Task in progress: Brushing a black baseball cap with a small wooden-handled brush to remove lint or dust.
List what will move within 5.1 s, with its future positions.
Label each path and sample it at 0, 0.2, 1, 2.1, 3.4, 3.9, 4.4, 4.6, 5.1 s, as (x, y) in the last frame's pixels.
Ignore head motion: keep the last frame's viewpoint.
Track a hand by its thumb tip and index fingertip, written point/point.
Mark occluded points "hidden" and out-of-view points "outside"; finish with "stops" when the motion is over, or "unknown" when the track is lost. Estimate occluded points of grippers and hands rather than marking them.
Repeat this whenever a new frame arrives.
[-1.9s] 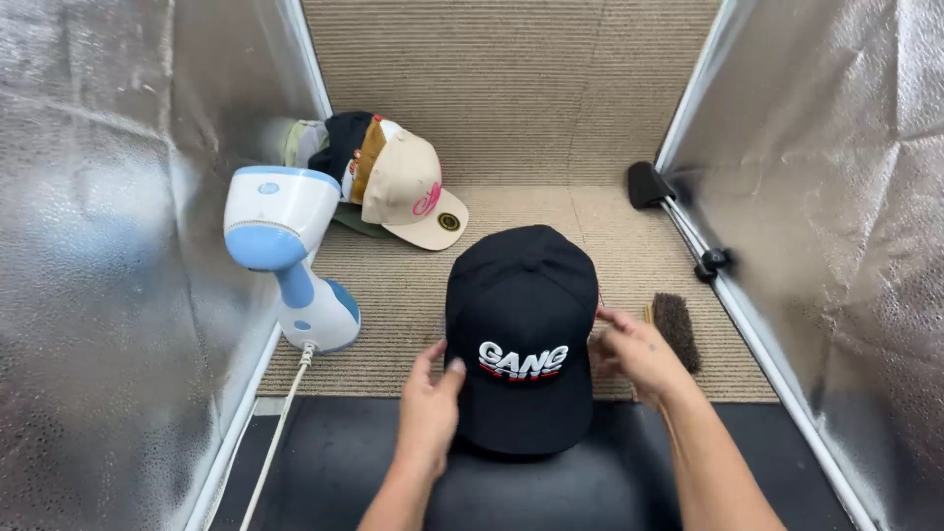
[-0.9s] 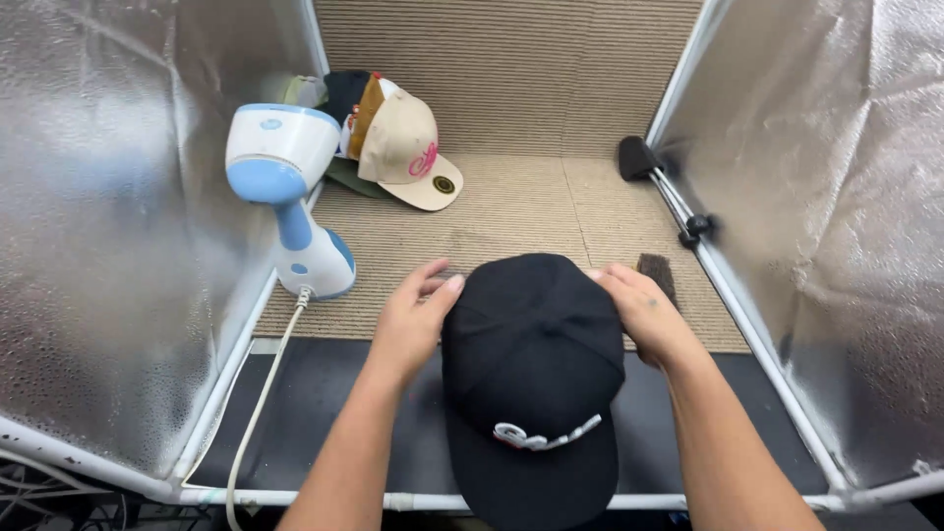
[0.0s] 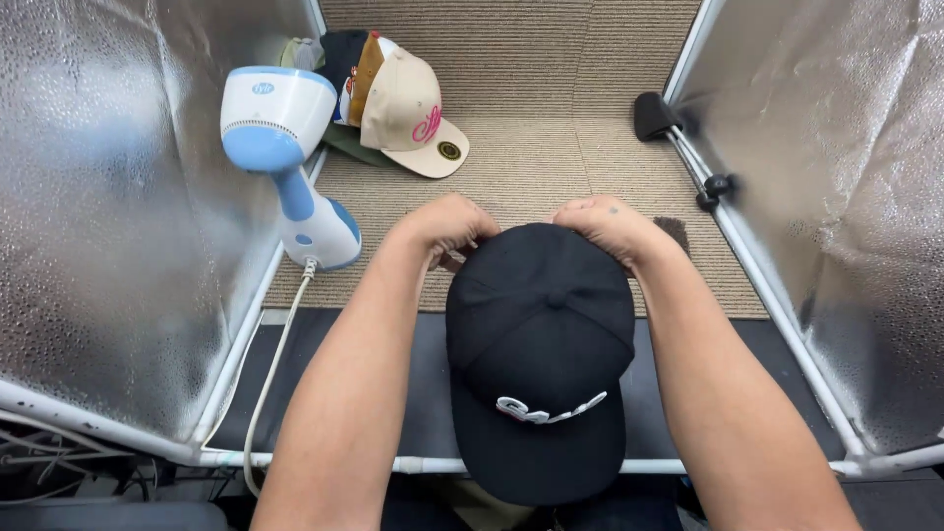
wooden-handled bristle brush: (671, 237) (671, 237) (671, 237) (671, 237) (671, 237) (671, 237) (678, 241) (657, 273) (651, 251)
left hand: (512, 240)/(502, 240) (510, 241)/(507, 241) (522, 235)/(535, 225) (498, 446)/(499, 427) unknown
right hand: (548, 219)/(549, 224) (553, 220)/(555, 229) (585, 245)/(561, 229) (548, 243)/(550, 255) (497, 244)/(487, 247) (616, 191)/(657, 176) (692, 222)/(734, 204) (685, 264)/(704, 251) (694, 282)/(696, 212)

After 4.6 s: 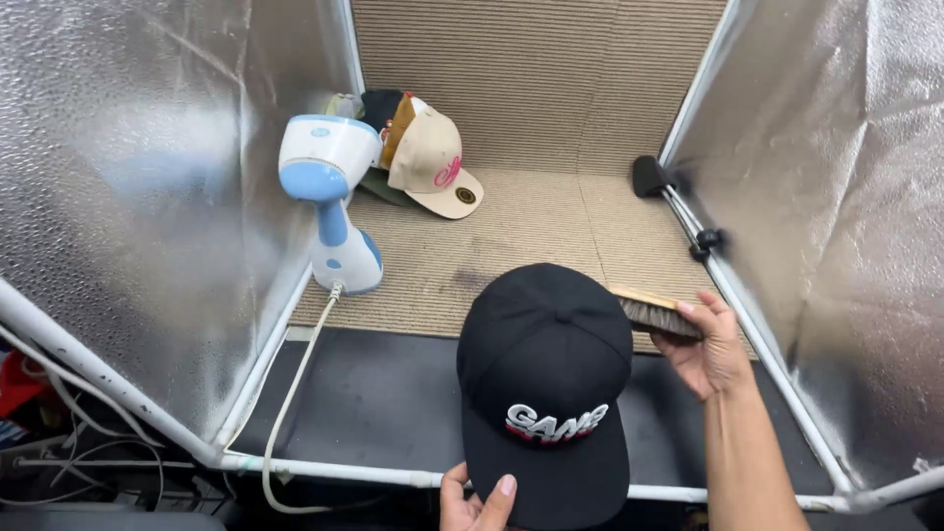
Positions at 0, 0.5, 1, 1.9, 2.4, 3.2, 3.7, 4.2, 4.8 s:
wooden-handled bristle brush: (658, 313) (654, 284) (570, 271) (638, 308) (638, 308) (638, 308) (638, 308) (638, 308) (674, 264)
left hand: (509, 479)/(482, 459) (548, 451)/(500, 404) (590, 404)/(551, 358) unknown
right hand: (684, 304)/(700, 294) (692, 311)/(692, 252) (577, 285)/(566, 260) (762, 196)/(746, 200) (713, 246)/(698, 250) (762, 324)/(747, 325) unknown

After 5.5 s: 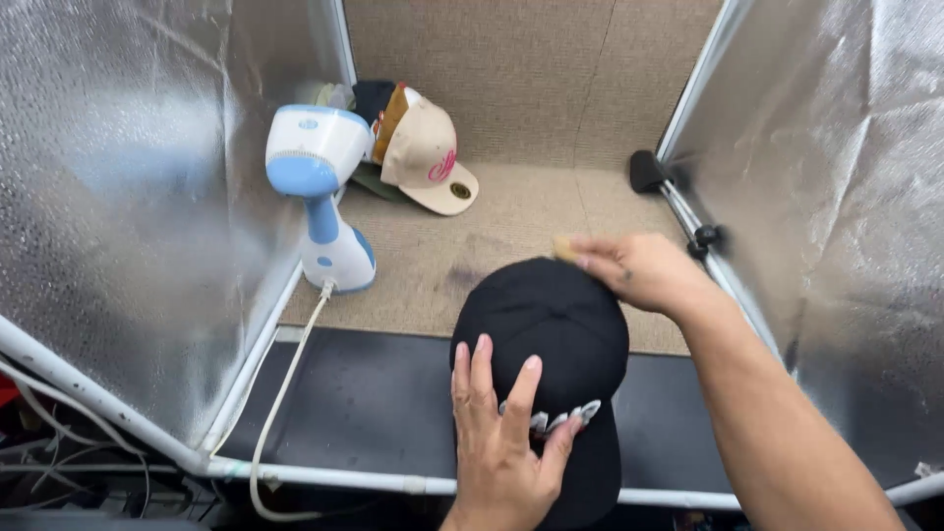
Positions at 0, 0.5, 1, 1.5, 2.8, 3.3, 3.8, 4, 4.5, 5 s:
black GANG baseball cap: (540, 386) (541, 380) (535, 360) (531, 361) (529, 355) (532, 353) (531, 366) (532, 369) (531, 354) (530, 352)
wooden-handled bristle brush: (581, 255) (608, 280) (620, 291) (618, 301) (620, 290) (600, 227) (496, 254) (605, 279) (580, 251) (653, 311)
left hand: (575, 415)/(536, 361) (578, 406)/(536, 353) (483, 343)/(444, 296) (478, 332)/(441, 286) (575, 375)/(563, 328) (576, 391)/(555, 338) (581, 371)/(566, 334) (581, 374)/(570, 335) (579, 373)/(561, 331) (481, 419)/(411, 377)
right hand: (583, 257)/(573, 244) (585, 263)/(577, 266) (639, 276)/(629, 275) (635, 284)/(632, 272) (581, 260)/(579, 276) (602, 241)/(598, 226) (511, 239)/(505, 231) (575, 259)/(572, 268) (586, 250)/(578, 235) (675, 297)/(665, 277)

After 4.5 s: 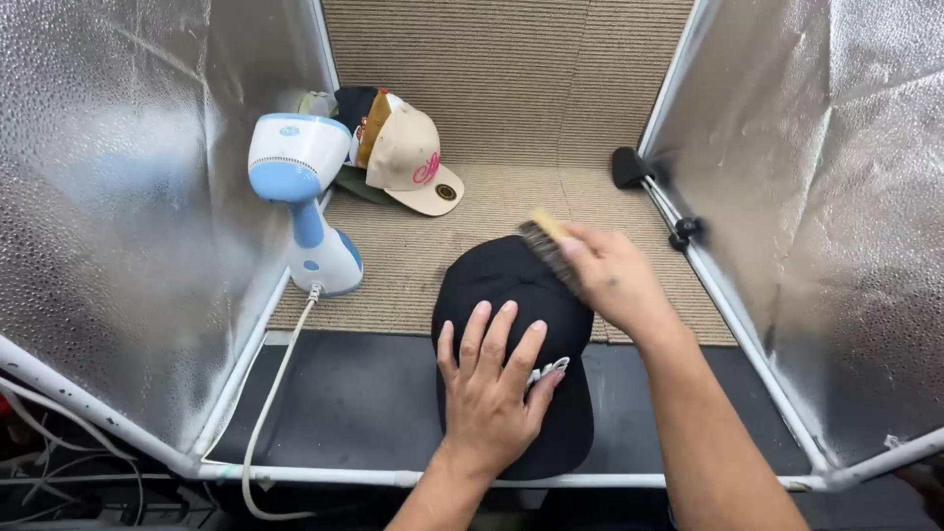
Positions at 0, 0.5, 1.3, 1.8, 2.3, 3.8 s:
black GANG baseball cap: (513, 354) (512, 353) (515, 385) (518, 377) (511, 370) (512, 367)
wooden-handled bristle brush: (556, 252) (629, 307) (497, 261) (557, 244) (597, 291) (616, 319)
left hand: (558, 370)/(540, 329) (466, 420)/(397, 382) (486, 449)/(454, 419) (485, 455)/(454, 424) (484, 453)/(449, 422) (557, 378)/(530, 338)
right hand: (562, 251)/(556, 237) (650, 293)/(642, 274) (519, 264)/(512, 244) (547, 243)/(536, 237) (570, 267)/(570, 270) (624, 314)/(624, 305)

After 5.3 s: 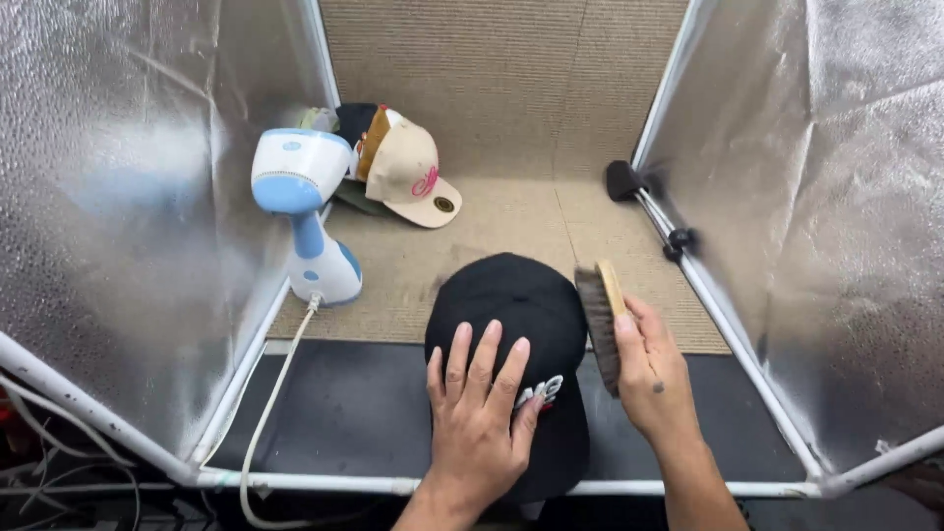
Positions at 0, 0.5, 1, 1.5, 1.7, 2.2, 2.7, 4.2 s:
wooden-handled bristle brush: (602, 324) (601, 368) (599, 308) (491, 240) (516, 282) (449, 273) (428, 301) (423, 351)
left hand: (539, 397)/(525, 346) (538, 397)/(526, 347) (539, 398)/(526, 346) (504, 268)/(472, 211) (502, 306)/(508, 265) (477, 263)/(457, 275) (428, 311)/(427, 299) (417, 342)/(418, 337)
right hand: (620, 322)/(613, 301) (619, 351)/(611, 355) (576, 277)/(572, 295) (495, 366)/(497, 339) (503, 386)/(509, 346) (502, 389)/(507, 355) (500, 389)/(513, 350) (495, 398)/(513, 354)

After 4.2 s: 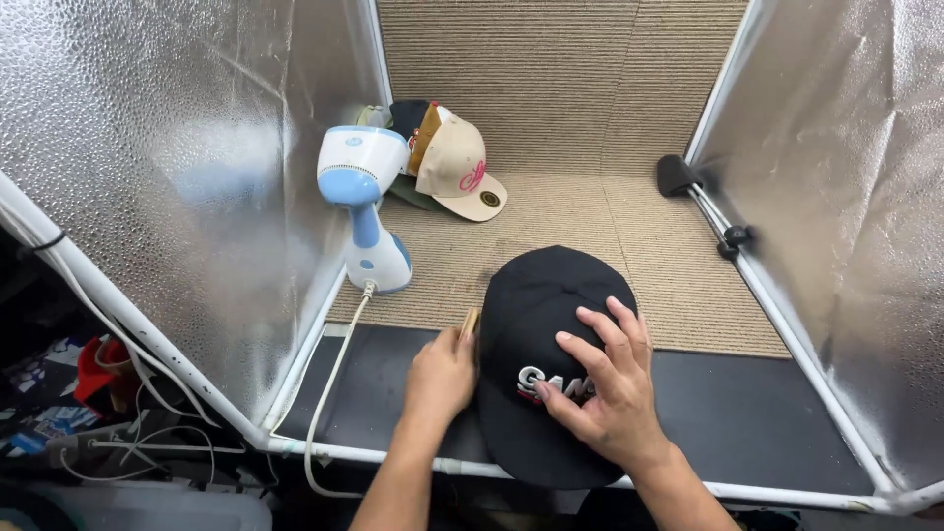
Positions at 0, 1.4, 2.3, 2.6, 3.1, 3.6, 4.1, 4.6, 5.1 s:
wooden-handled bristle brush: (469, 333) (566, 253) (550, 237) (534, 232) (527, 236) (544, 245) (500, 255) (512, 255) (461, 343)
left hand: (464, 324)/(465, 320) (570, 268)/(558, 259) (535, 231)/(537, 221) (538, 237)/(526, 241) (524, 232)/(509, 234) (545, 242)/(536, 237) (518, 244)/(506, 244) (509, 265)/(502, 250) (459, 342)/(454, 332)
right hand: (541, 381)/(561, 339) (535, 379)/(556, 335) (542, 376)/(558, 333) (545, 377)/(560, 334) (547, 377)/(561, 334) (547, 374)/(561, 333) (539, 381)/(555, 332) (540, 387)/(561, 332) (566, 348)/(585, 294)

